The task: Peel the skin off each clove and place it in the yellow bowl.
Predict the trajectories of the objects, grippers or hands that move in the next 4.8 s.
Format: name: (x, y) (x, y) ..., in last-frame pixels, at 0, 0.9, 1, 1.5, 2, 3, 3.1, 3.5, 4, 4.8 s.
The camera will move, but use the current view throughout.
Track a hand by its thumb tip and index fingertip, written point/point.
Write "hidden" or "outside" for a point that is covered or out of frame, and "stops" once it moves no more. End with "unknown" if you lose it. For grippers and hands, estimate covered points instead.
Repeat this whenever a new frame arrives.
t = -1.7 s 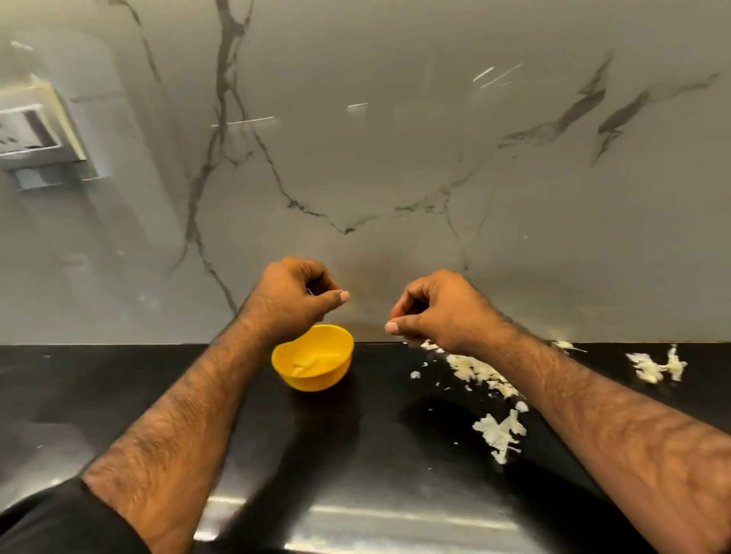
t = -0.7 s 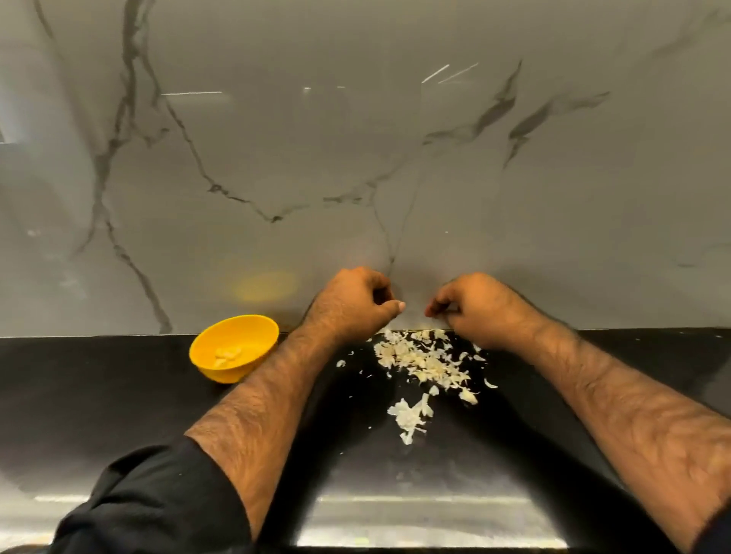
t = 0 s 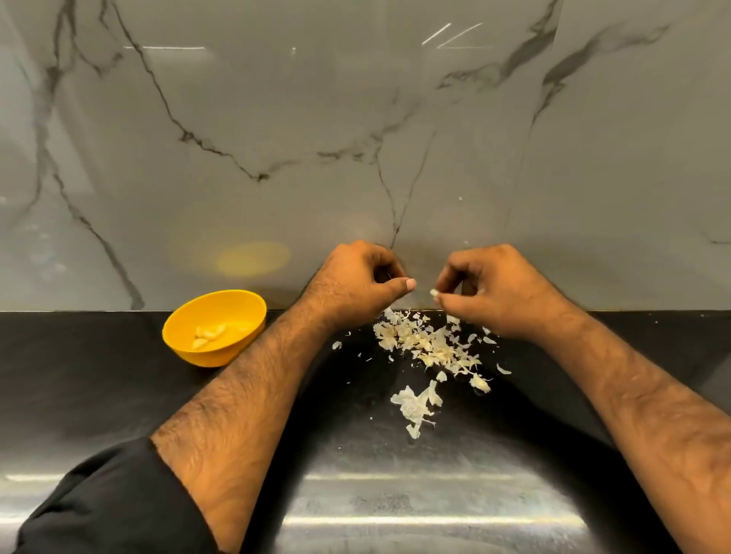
small garlic clove: hidden hidden hidden (434, 257) (433, 260) (429, 270) (427, 276) (445, 251) (432, 251) (434, 256)
left hand: (414, 279)/(404, 283) (423, 286)/(413, 289) (423, 287)/(413, 290) (425, 261)/(423, 260) (419, 262)/(420, 268) (416, 275)/(416, 278) (415, 279)/(415, 283) (405, 276)/(405, 281) (422, 262)/(418, 251) (423, 266)/(423, 256)
right hand: (436, 297)/(440, 294) (479, 282)/(475, 281) (479, 333)/(468, 332) (443, 268)/(439, 257) (444, 270)/(437, 258) (433, 273)/(430, 266) (431, 279)/(426, 271) (450, 263)/(448, 247) (442, 258)/(438, 252) (443, 259)/(438, 260)

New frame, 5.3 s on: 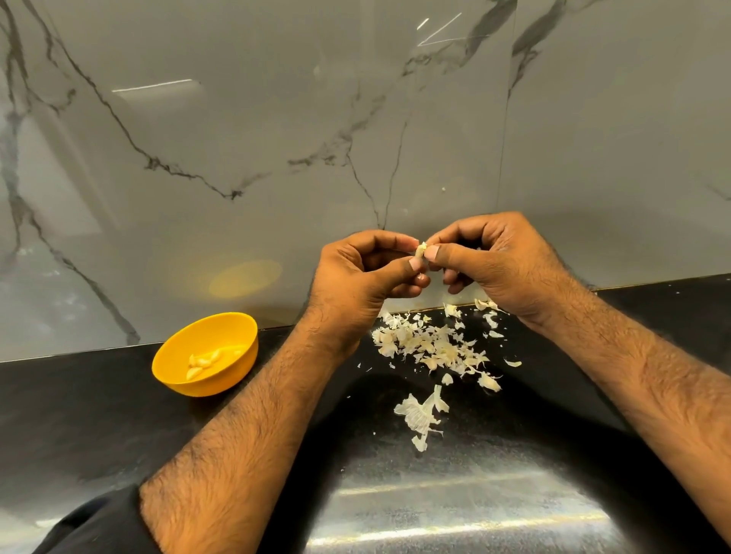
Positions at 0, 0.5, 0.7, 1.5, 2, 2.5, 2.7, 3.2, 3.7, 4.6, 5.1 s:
left hand: (414, 266)/(411, 250) (408, 265)/(411, 257) (407, 267)/(409, 261) (410, 267)/(410, 261) (401, 260)/(410, 271) (408, 258)/(420, 261) (409, 265)/(418, 265) (413, 269)/(419, 272) (404, 254)/(412, 263) (405, 257)/(413, 265) (403, 262)/(413, 269)
right hand: (432, 250)/(428, 252) (428, 256)/(422, 259) (426, 260)/(421, 261) (438, 257)/(438, 266) (436, 254)/(434, 264) (442, 254)/(434, 263) (439, 255)/(435, 265) (439, 255)/(443, 264) (431, 266)/(422, 241) (430, 257)/(425, 251) (431, 258)/(421, 249)

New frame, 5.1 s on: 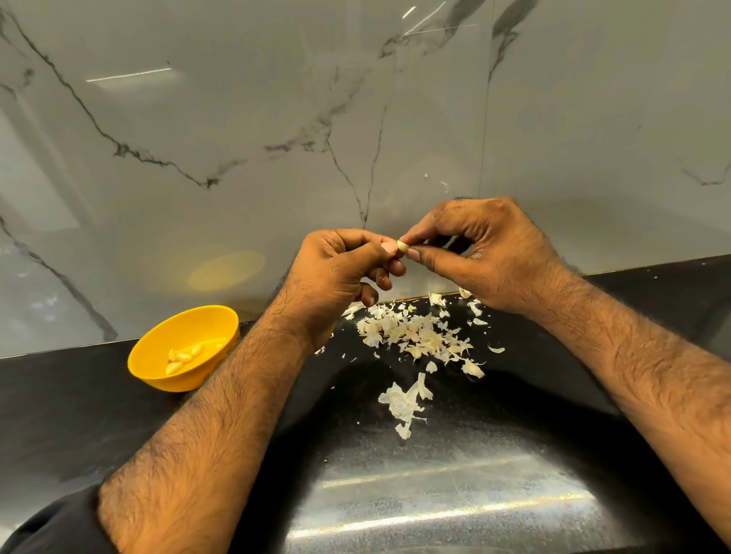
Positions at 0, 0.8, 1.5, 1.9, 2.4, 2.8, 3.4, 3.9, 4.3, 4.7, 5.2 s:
small garlic clove: (402, 246) (399, 247) (422, 213) (405, 236) (403, 245) (402, 247) (405, 242) (398, 232) (403, 232) (410, 225) (405, 240)
left hand: (386, 251)/(396, 258) (385, 253)/(389, 263) (391, 241)/(387, 237) (387, 242)/(391, 243) (384, 245)/(391, 252) (385, 245)/(393, 248) (389, 241)/(401, 241) (381, 234)/(391, 231) (386, 237)/(394, 237) (391, 244)/(389, 245) (395, 246)/(397, 250)
right hand: (413, 246)/(403, 237) (408, 251)/(401, 245) (438, 218)/(418, 213) (421, 239)/(410, 236) (418, 243)/(408, 246) (416, 242)/(408, 249) (413, 235)/(407, 248) (414, 256)/(412, 228) (414, 236)/(409, 232) (418, 227)/(415, 226) (410, 240)/(399, 228)

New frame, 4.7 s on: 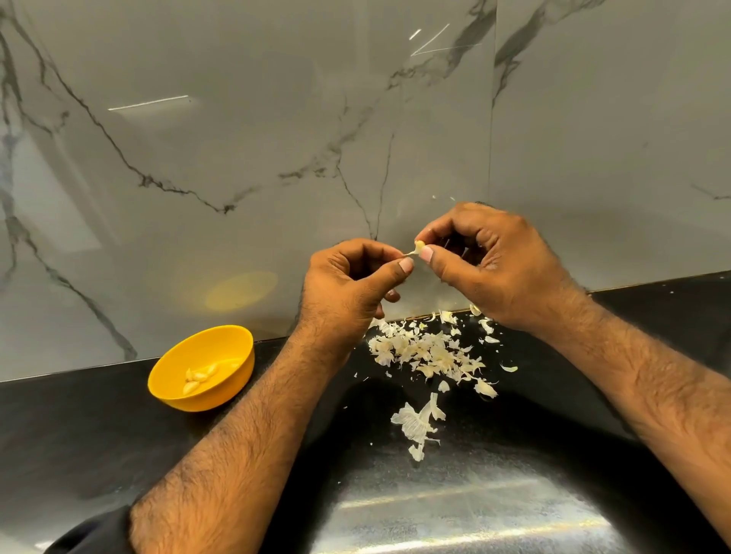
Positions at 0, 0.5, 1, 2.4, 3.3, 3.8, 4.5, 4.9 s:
small garlic clove: (419, 246) (414, 261) (408, 268) (417, 269) (411, 271) stops
left hand: (400, 264)/(399, 265) (404, 266)/(407, 270) (400, 272)/(401, 278) (382, 273)/(387, 281) (410, 270)/(410, 266) (407, 270)/(406, 266) (395, 273)/(403, 270) (406, 284)/(405, 264)
right hand: (427, 248)/(424, 246) (419, 261)/(409, 249) (415, 269)/(405, 259) (427, 276)/(423, 274) (423, 272)/(419, 269) (423, 273)/(415, 275) (426, 276)/(417, 279) (424, 275)/(413, 281)

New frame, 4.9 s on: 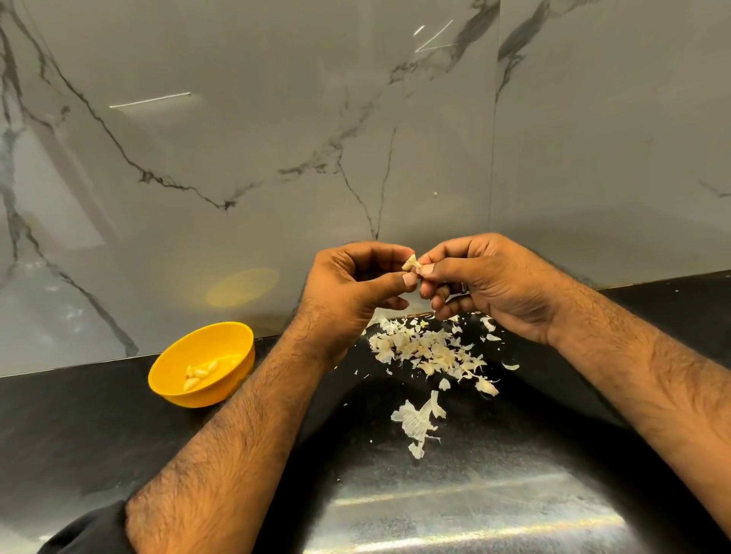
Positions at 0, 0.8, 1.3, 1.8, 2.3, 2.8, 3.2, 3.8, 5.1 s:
small garlic clove: (410, 264) (412, 268) (419, 267) (415, 262) (419, 266) (424, 276) (419, 275) (417, 274) (417, 283)
left hand: (407, 281)/(406, 261) (407, 280)/(401, 267) (405, 273)/(410, 268) (402, 270)/(406, 267) (412, 279)/(409, 272) (411, 285)/(413, 282) (410, 283)/(410, 280) (405, 279)/(406, 272) (411, 281)/(410, 272)
right hand: (425, 272)/(414, 278) (425, 271)/(418, 269) (424, 269)/(420, 270) (433, 272)/(439, 270) (427, 266)/(419, 266) (427, 273)/(422, 279) (424, 272)/(421, 278) (427, 279)/(418, 278) (420, 277)/(417, 293)

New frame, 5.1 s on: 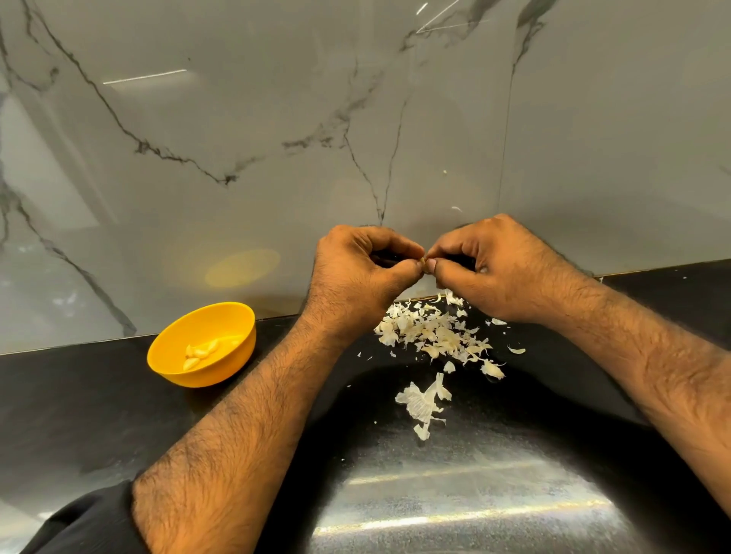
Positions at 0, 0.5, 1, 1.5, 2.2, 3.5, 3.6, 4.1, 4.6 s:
small garlic clove: (424, 264) (426, 265) (421, 256) (425, 263) (422, 252) (423, 271) (423, 270) (411, 248) (415, 255)
left hand: (417, 263)/(417, 253) (418, 273)/(413, 261) (409, 263)/(406, 251) (419, 267)/(411, 257) (408, 261)/(405, 249) (415, 271)/(417, 265) (415, 270)/(415, 264) (407, 256)/(390, 246) (412, 262)/(396, 248)
right hand: (427, 258)/(424, 274) (431, 259)/(425, 270) (434, 248)/(430, 262) (424, 256)/(424, 266) (432, 244)/(433, 256) (426, 268)/(427, 271) (427, 268)/(430, 272) (433, 275)/(436, 283) (435, 249)/(431, 249)

